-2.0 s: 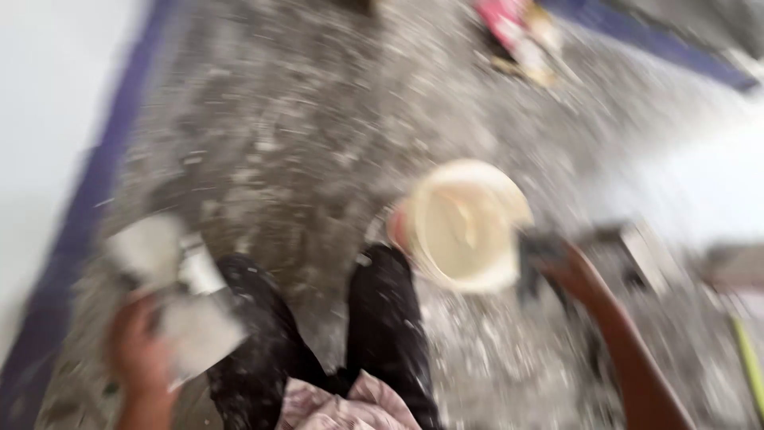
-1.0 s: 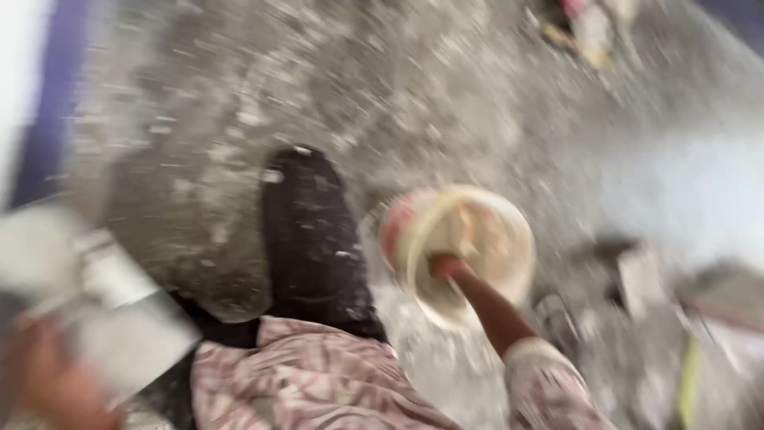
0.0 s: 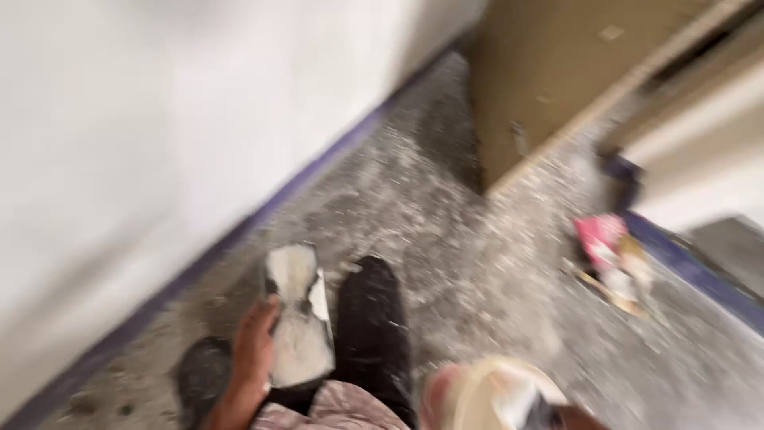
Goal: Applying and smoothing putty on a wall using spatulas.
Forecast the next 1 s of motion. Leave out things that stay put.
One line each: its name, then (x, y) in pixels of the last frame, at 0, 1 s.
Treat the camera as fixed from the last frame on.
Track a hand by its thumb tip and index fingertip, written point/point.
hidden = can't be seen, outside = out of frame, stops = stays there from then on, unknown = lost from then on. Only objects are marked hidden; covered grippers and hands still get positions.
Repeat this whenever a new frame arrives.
dark metal putty blade: (528, 406) (380, 296)
left hand: (271, 316)/(278, 303) (262, 297)/(284, 292)
right hand: (547, 426)/(542, 417) (389, 312)/(371, 291)

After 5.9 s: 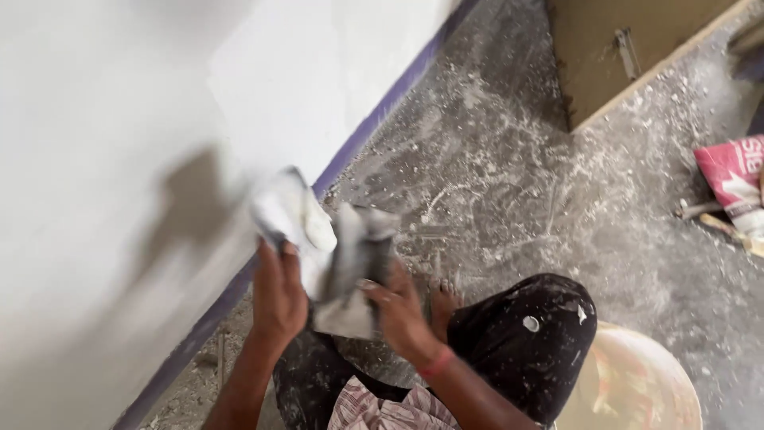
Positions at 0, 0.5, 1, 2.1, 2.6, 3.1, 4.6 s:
wide metal putty blade: (295, 229) (264, 276) (244, 306) (254, 261) (295, 266) (246, 317) (275, 259)
dark metal putty blade: (356, 271) outside outside (369, 200) (365, 139) outside (385, 240)
right hand: (362, 274)/(357, 258) outside outside (391, 216)/(368, 191) (366, 150)/(365, 141) outside (388, 270)/(389, 230)

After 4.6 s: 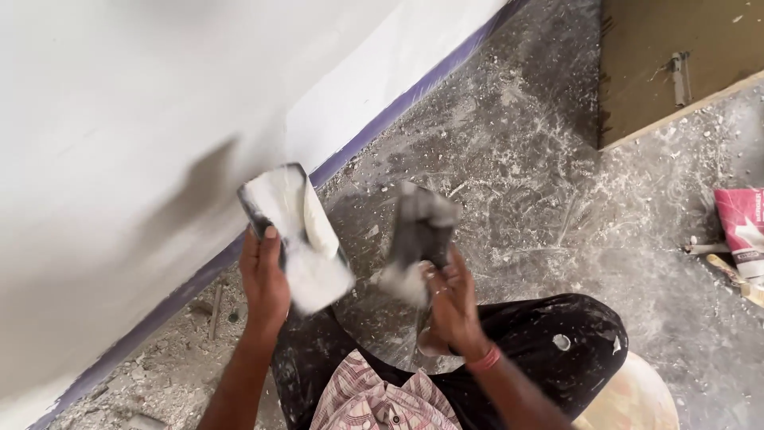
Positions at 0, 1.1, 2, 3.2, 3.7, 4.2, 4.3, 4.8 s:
wide metal putty blade: (296, 239) (250, 293) (279, 239) (250, 309) (238, 315) (240, 240) (275, 231) (310, 206)
dark metal putty blade: (418, 242) outside (322, 263) outside (261, 94) (256, 290) (285, 308) (413, 230)
left hand: (268, 233)/(279, 211) (233, 293)/(224, 284) (268, 245)/(269, 237) (238, 320)/(221, 303) (227, 312)/(219, 305) (226, 300)/(229, 286) (251, 255)/(258, 246) (293, 207)/(290, 191)
right hand: (417, 274)/(422, 232) (354, 13)/outside (326, 273)/(297, 274) (387, 11)/outside (261, 121)/(281, 89) (269, 306)/(234, 303) (300, 319)/(266, 324) (421, 238)/(419, 233)

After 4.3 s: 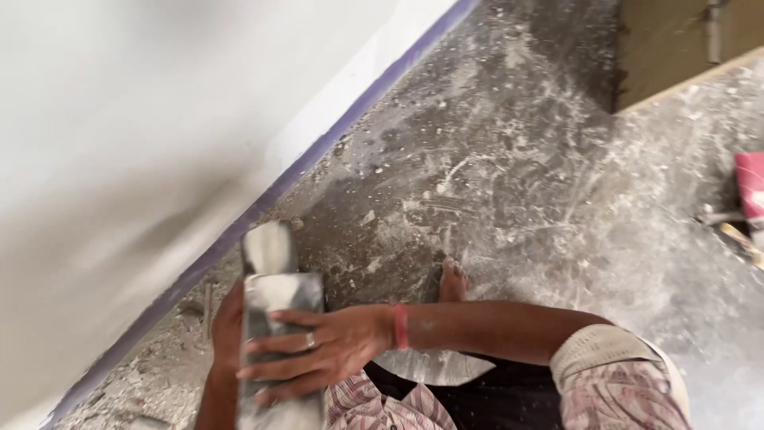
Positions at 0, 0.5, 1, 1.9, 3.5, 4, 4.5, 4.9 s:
wide metal putty blade: (270, 257) (305, 236) (280, 311) (238, 336) (290, 283) (291, 253) (292, 223) (293, 200)
dark metal putty blade: (283, 352) (417, 255) (414, 100) (229, 170) (411, 158) outside outside (332, 285)
left hand: (245, 287)/(253, 272) (286, 241)/(283, 218) (277, 323)/(267, 313) (225, 338)/(222, 332) (257, 270)/(269, 258) unknown
right hand: (300, 358)/(263, 379) (427, 266)/(423, 255) (407, 122)/(434, 106) (245, 187)/(255, 156) (423, 162)/(419, 156) outside outside (332, 322)/(308, 303)

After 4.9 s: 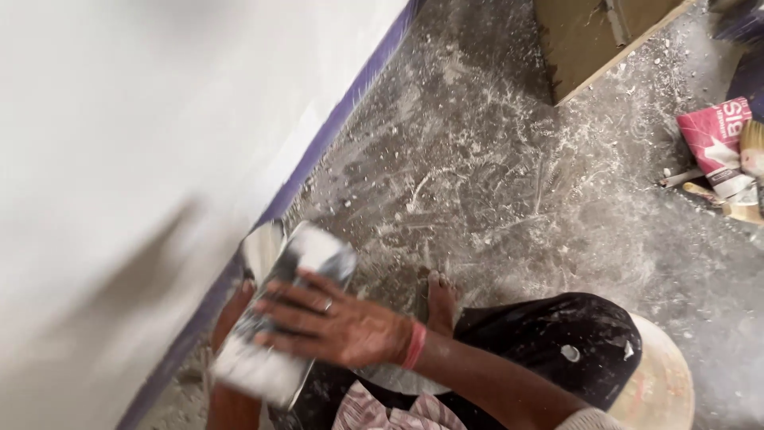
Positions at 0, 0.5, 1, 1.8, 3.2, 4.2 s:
wide metal putty blade: (263, 253) (272, 271) (278, 344) (254, 361) (265, 261) (244, 359)
dark metal putty blade: (284, 314) (383, 282) (355, 171) (269, 172) (310, 261) (252, 176)
left hand: (238, 313)/(258, 303) (253, 281)/(254, 259) (281, 356)/(273, 344) (242, 366)/(236, 355) (258, 280)/(233, 266) (233, 362)/(235, 360)
right hand: (294, 349)/(259, 332) (395, 282)/(392, 261) (353, 183)/(355, 171) (273, 189)/(280, 167) (327, 274)/(320, 246) (258, 197)/(266, 171)

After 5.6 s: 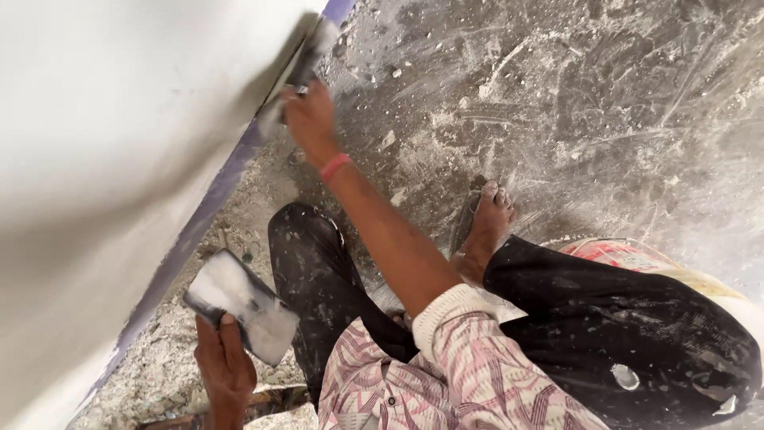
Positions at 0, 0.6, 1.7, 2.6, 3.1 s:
wide metal putty blade: (242, 307) (248, 310) (256, 306) (346, 139) (347, 196)
dark metal putty blade: (298, 72) (297, 111) outside (477, 130) outside
left hand: (222, 316)/(227, 302) (229, 320)/(231, 300) (236, 311)/(224, 287) (327, 137)/(334, 126) (340, 202)/(331, 185)
right hand: (283, 88)/(291, 80) (284, 122)/(285, 113) outside (486, 158)/(472, 128) outside

